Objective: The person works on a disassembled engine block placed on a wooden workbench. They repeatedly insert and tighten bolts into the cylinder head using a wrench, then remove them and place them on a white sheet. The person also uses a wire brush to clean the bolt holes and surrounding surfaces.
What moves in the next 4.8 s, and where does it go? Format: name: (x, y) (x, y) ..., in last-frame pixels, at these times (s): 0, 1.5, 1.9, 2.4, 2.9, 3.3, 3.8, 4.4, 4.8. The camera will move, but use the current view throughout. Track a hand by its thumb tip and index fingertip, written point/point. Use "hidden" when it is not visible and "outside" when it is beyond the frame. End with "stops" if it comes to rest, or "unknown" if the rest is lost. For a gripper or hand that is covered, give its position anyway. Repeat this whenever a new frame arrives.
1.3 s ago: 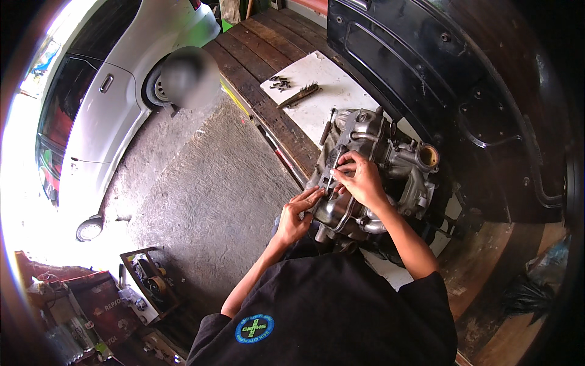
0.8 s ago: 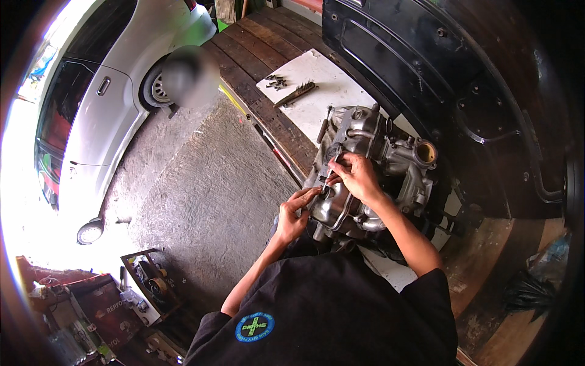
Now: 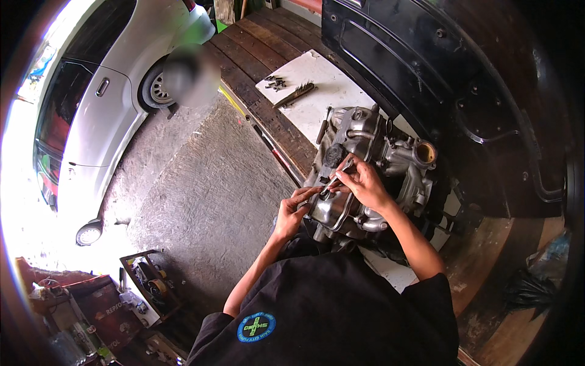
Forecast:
small silver wrench: (336, 178) (322, 205) (318, 207) (336, 172) (333, 170) (327, 166) (321, 206) stops
left hand: (308, 212)/(319, 190) (316, 199)/(319, 187) (315, 202)/(320, 187) (313, 209)/(320, 192) (323, 195)/(320, 189) (320, 193)/(317, 189) (316, 197)/(319, 189) stops
right hand: (339, 173)/(338, 169) (327, 227)/(321, 220) (322, 226)/(317, 217) (334, 164)/(340, 157) (332, 162)/(337, 151) (326, 161)/(329, 147) (322, 221)/(315, 213) (321, 227)/(313, 218) (322, 219)/(322, 211)

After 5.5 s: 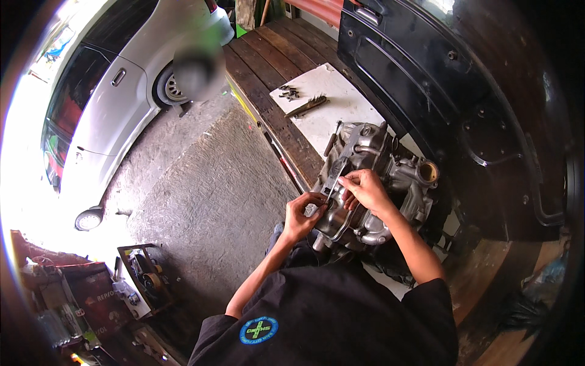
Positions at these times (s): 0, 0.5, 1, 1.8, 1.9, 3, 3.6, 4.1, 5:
small silver wrench: (335, 183) (332, 183) (325, 180) (325, 217) (325, 216) (334, 187) (332, 186) (331, 182) (324, 227)
right hand: (340, 179)/(342, 190) (331, 181)/(333, 189) (320, 186)/(324, 184) (327, 227)/(322, 218) (327, 226)/(322, 218) (336, 181)/(337, 190) (331, 184)/(332, 190) (326, 184)/(332, 188) (319, 229)/(324, 227)

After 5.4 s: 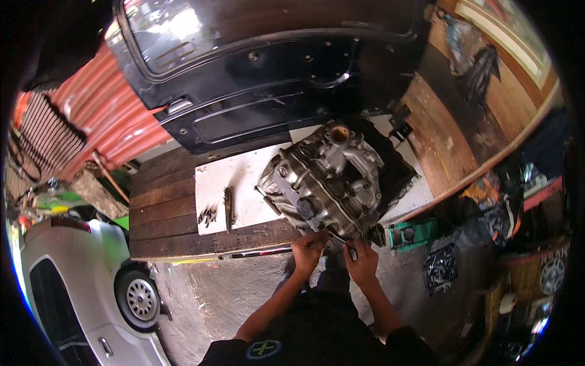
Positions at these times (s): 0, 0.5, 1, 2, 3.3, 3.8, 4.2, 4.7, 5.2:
small silver wrench: (342, 241) (335, 243) (331, 231) hidden (338, 244) (341, 242) (344, 241) (336, 246) (333, 247)
left hand: (323, 240)/(325, 235) (324, 236)/(322, 233) (318, 237)/(313, 235) (294, 218)/(300, 228) (291, 219)/(297, 228) (286, 222)/(291, 227) (281, 227)/(286, 233) (290, 236)/(296, 243) (290, 223)/(295, 229)
right hand: (347, 247)/(351, 243) (338, 249)/(344, 249) (336, 241)/(338, 236) (320, 241)/(323, 236) (340, 253)/(346, 252) (299, 225)/(303, 227) (349, 247)/(350, 244) (338, 254)/(340, 251) (332, 252)/(336, 251)

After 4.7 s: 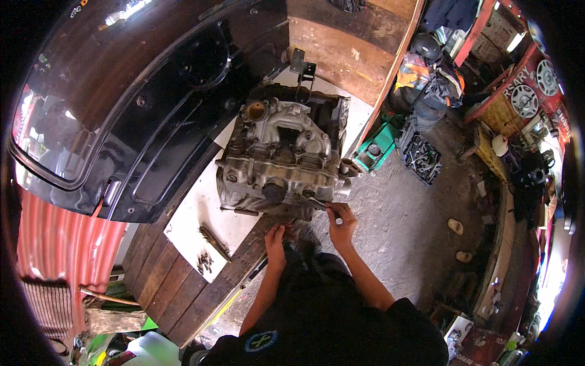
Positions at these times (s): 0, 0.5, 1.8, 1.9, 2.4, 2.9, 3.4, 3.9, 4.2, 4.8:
left hand: (279, 225)/(288, 226) (271, 215)/(278, 216) (267, 217)/(274, 218) (265, 217)/(271, 218) (267, 216)/(274, 216) (277, 211)/(283, 211) (272, 213)/(277, 213) (270, 217)/(275, 217) (273, 213)/(279, 213) (263, 206)/(270, 208)
right hand: (329, 209)/(328, 205) (323, 210)/(325, 207) (296, 194)/(298, 196) (291, 197)/(293, 198) (332, 203)/(331, 197) (325, 210)/(328, 208) (326, 211)/(331, 209) (295, 196)/(295, 197) (292, 204)/(292, 204) (328, 212)/(330, 210)

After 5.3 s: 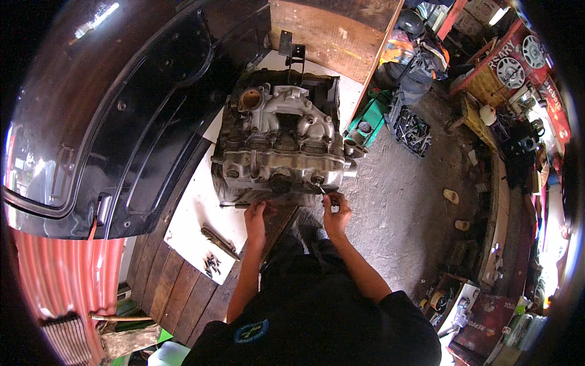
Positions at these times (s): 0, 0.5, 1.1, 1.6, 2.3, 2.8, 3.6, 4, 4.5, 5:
small silver wrench: (325, 194) (336, 189) (335, 190) (334, 192) (331, 192) (330, 176) (305, 176) (292, 176) (299, 179) (306, 185)
left hand: (263, 202)/(269, 200) (259, 203)/(265, 204) (254, 209)/(261, 208) (264, 207)/(270, 207) (264, 203)/(271, 204) (259, 206)/(266, 206) (269, 212)/(274, 207) (281, 228)/(285, 222) (309, 200)/(302, 200) (313, 196)/(309, 198)
right hand: (325, 196)/(328, 196) (338, 192)/(344, 187) (285, 189)/(278, 176) (347, 195)/(352, 198) (340, 197)/(345, 200) (327, 178)/(332, 163) (275, 190)/(269, 182) (275, 173)/(271, 170) (284, 176)/(280, 177) (303, 182)/(301, 184)

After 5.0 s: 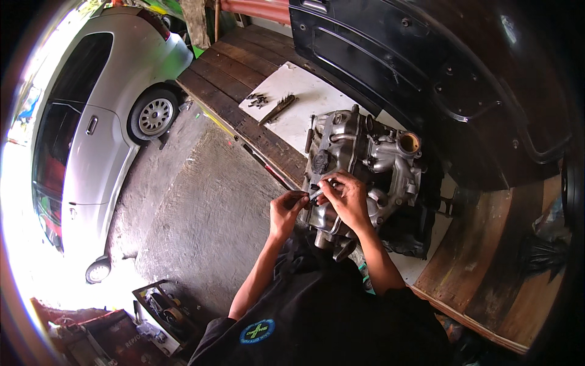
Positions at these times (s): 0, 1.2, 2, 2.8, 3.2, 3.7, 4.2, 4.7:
small silver wrench: (319, 191) (322, 178) (317, 181) (313, 211) (318, 176) (317, 178) (317, 181) (311, 212)
right hand: (320, 184)/(320, 183) (320, 166)/(323, 156) (318, 169)/(318, 159) (317, 217)/(317, 209) (318, 166)/(320, 162) (318, 164)/(321, 158) (316, 182)/(317, 167) (316, 232)/(312, 227)

